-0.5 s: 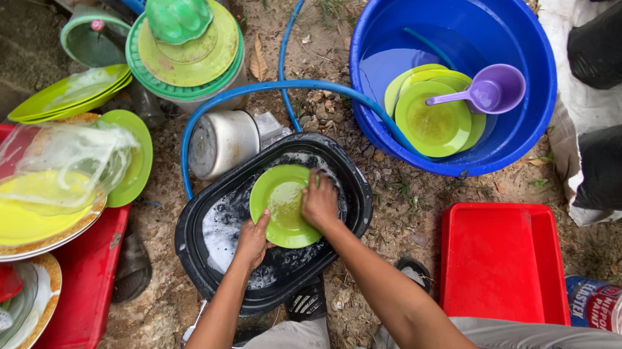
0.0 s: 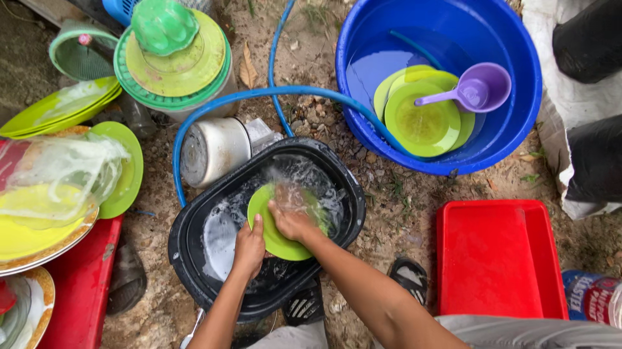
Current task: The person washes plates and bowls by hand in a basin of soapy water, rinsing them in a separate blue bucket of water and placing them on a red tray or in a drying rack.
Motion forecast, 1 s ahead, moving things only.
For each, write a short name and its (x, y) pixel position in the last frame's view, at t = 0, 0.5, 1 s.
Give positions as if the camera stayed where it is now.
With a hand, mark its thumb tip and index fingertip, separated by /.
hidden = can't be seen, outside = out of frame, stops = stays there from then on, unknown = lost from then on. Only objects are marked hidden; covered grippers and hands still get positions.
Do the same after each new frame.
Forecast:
green plastic plate: (287, 221) (280, 222) (296, 191)
left hand: (256, 215)/(266, 216) (247, 220)/(255, 221) (220, 203)/(218, 213)
right hand: (268, 204)/(273, 189) (256, 247)/(264, 222) (310, 199)/(304, 190)

